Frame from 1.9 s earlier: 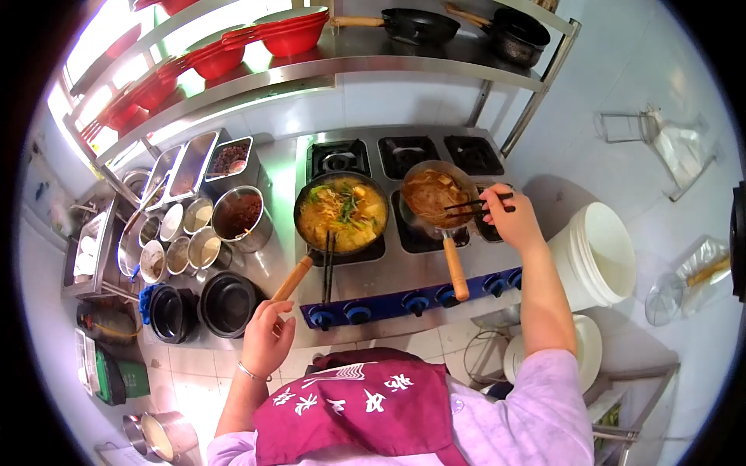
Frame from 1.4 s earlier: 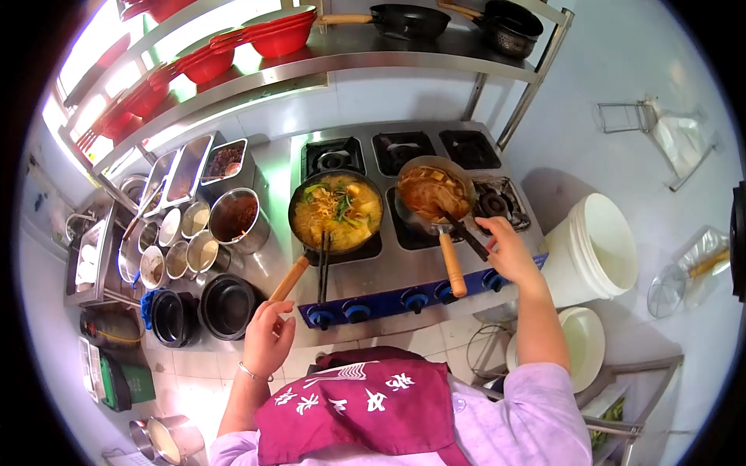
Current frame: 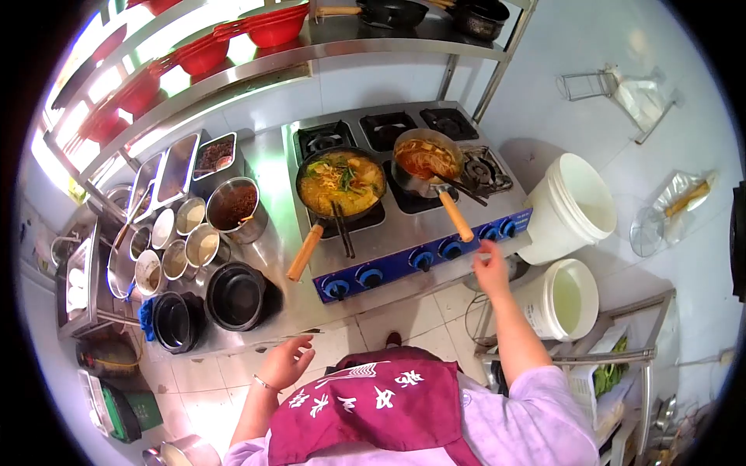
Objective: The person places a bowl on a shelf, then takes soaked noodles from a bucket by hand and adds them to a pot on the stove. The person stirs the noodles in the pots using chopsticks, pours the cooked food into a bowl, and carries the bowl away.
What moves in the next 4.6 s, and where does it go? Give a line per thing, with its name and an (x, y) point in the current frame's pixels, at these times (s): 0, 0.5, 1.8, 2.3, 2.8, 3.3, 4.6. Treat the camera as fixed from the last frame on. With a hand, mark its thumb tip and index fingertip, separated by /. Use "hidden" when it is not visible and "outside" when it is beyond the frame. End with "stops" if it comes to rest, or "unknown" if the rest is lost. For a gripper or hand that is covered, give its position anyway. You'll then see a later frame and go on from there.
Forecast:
pair of black chopsticks: (343, 230) (343, 230) (363, 178) (372, 155) (362, 163) (383, 173) (368, 185)
left hand: (313, 354)/(310, 340) (329, 334)/(324, 323) (295, 356)/(292, 344) (290, 365)/(286, 353) (292, 367)/(288, 355) (298, 363)/(295, 350) unknown
right hand: (474, 257)/(483, 242) (491, 223)/(493, 220) (367, 155)/(367, 163) (381, 119)/(379, 134) (373, 128)/(372, 141) (408, 149)/(398, 159) (384, 169)/(378, 177)

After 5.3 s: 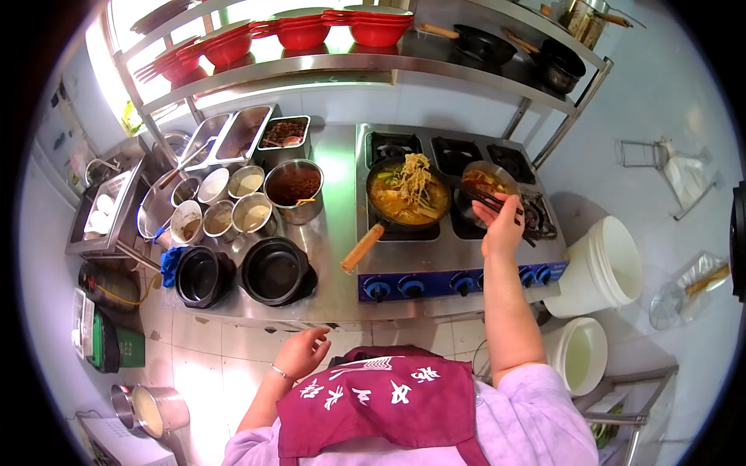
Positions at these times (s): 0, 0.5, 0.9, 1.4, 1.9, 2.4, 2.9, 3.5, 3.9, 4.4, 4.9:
pair of black chopsticks: (472, 192) (435, 206) (435, 207) (400, 207) (439, 206) (412, 171) (438, 196) (416, 209) (426, 183) (425, 189) (438, 179)
right hand: (514, 195)/(495, 197) (470, 192)/(458, 199) (463, 193)/(454, 199) (417, 203)/(416, 203) (452, 196)/(453, 197) (432, 154)/(431, 160) (453, 160)/(451, 173) (427, 191)/(431, 195) (436, 176)/(441, 177) (441, 170)/(440, 177) (449, 160)/(451, 170)

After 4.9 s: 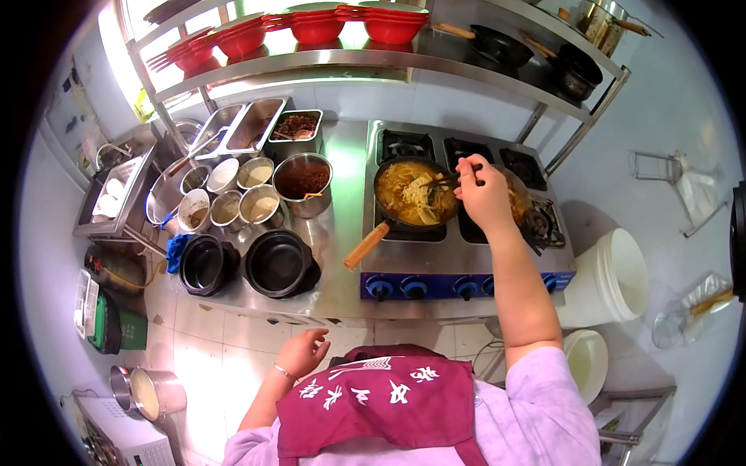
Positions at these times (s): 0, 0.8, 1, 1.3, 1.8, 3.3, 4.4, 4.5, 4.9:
pair of black chopsticks: (533, 246) (533, 246) (533, 246) (533, 246) (533, 246) (533, 246) (610, 193) (615, 190) (651, 177)
pair of black chopsticks: (446, 181) (467, 180) (460, 186) (431, 201) (466, 205) (425, 241) stops
right hand: (457, 162)/(459, 173) (497, 178)/(487, 183) (489, 178)/(480, 183) (461, 192)/(453, 197) (487, 197)/(483, 202) (494, 314)/(491, 303) (551, 198)/(550, 197) (556, 195)/(553, 197) (597, 183)/(586, 188)

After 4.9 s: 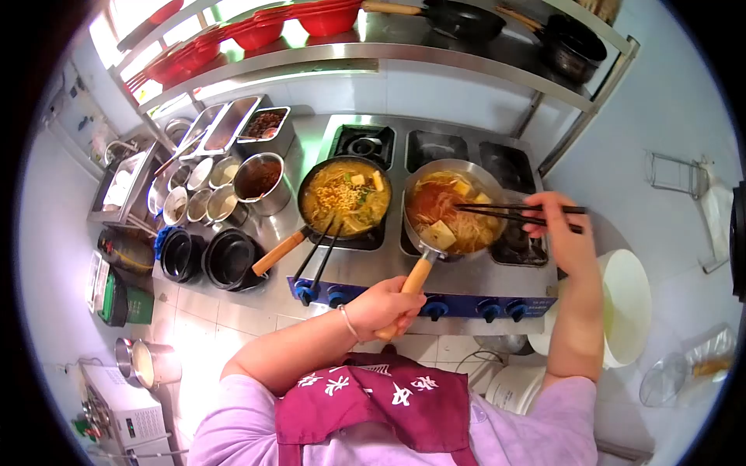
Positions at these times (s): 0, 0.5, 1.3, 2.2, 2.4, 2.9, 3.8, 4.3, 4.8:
steel saucepan with wooden handle: (455, 210) (344, 227) (181, 306) (187, 276) (188, 269) (196, 264) (188, 254) (194, 250) (200, 243)
pair of black chopsticks: (521, 213) (263, 259) (134, 319) (162, 274) (158, 271) (136, 254) (150, 259) (166, 279) (164, 273)
bunch of orange-tinted noodles: (443, 206) (307, 232) (156, 314) (188, 278) (188, 268) (178, 240) (189, 235) (192, 264) (192, 267)
left hand: (424, 300)/(417, 301) (223, 384)/(229, 382) (141, 381)/(142, 380) (141, 337)/(143, 337) (140, 328)/(141, 329) (144, 318)/(144, 319) (145, 312)/(146, 313) (151, 308)/(152, 309) (157, 303)/(158, 302)
right hand: (553, 194)/(537, 200) (529, 123)/(489, 138) (164, 289)/(167, 298) (201, 255)/(197, 265) (200, 255)/(196, 264) (184, 240)/(179, 249) (206, 258)/(204, 258) (200, 275)/(204, 279) (198, 271)/(200, 273)

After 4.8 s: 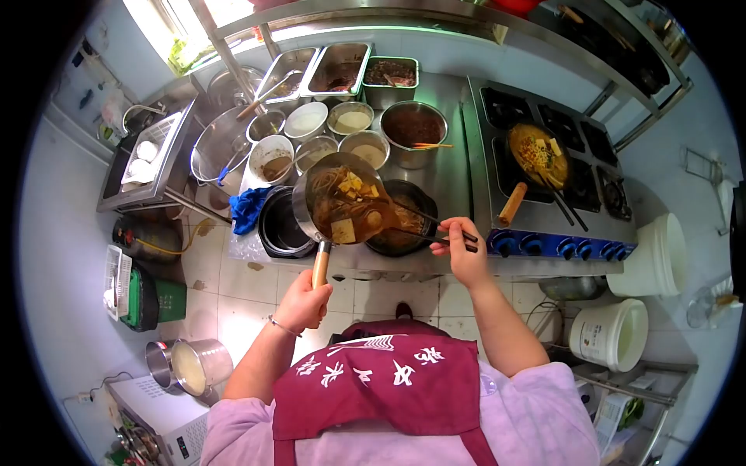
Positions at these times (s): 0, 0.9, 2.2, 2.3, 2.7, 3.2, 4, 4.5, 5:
steel saucepan with wooden handle: (343, 199) (346, 196) (352, 191) (353, 191) (354, 190) (352, 190) (356, 187) stops
pair of black chopsticks: (432, 228) (456, 223) (452, 225) (447, 226) (452, 210) (430, 223) (442, 207) (424, 201) (407, 212)
left hand: (331, 288)/(325, 287) (339, 284)/(331, 282) (345, 280)/(336, 275) (346, 280)/(336, 274) (347, 279)/(336, 274) (342, 279)/(330, 275) (338, 278)/(326, 272) (344, 280)/(336, 274) (341, 278)/(334, 273)
right hand: (454, 224)/(443, 227) (476, 216)/(464, 218) (463, 222)/(461, 224) (456, 221)/(454, 223) (467, 196)/(455, 201) (448, 214)/(439, 218) (472, 199)/(456, 202) (457, 201)/(440, 203) (452, 207)/(435, 212)

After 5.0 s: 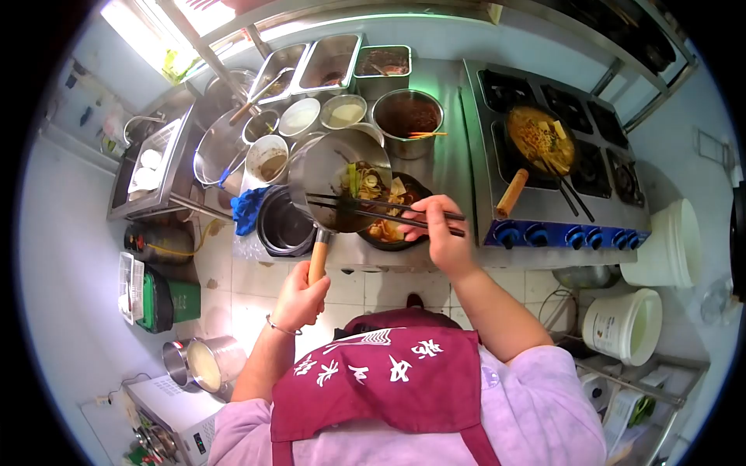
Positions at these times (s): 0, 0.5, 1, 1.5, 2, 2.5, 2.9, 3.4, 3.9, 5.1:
steel saucepan with wooden handle: (340, 181) (339, 183) (341, 184) (353, 181) (365, 184) (362, 186) (352, 181) (339, 177) (337, 175) (350, 181)
pair of black chopsticks: (387, 211) (412, 186) (405, 185) (411, 207) (421, 219) (414, 221) (426, 229) (437, 225) (405, 229) (430, 203)
left hand: (328, 280)/(323, 274) (327, 282)/(322, 276) (329, 282)/(323, 276) (332, 279)/(321, 269) (334, 279)/(323, 266) (332, 280)/(322, 268) (324, 275)/(314, 263) (316, 273)/(305, 261) (314, 274)/(303, 262) (320, 279)/(310, 268)
right hand: (435, 203)/(419, 208) (452, 188)/(437, 188) (445, 187)/(432, 190) (441, 200)/(428, 202) (444, 216)/(436, 218) (430, 220)/(423, 222) (445, 229)/(439, 232) (459, 223)/(450, 226) (421, 228)/(414, 230) (469, 210)/(456, 210)

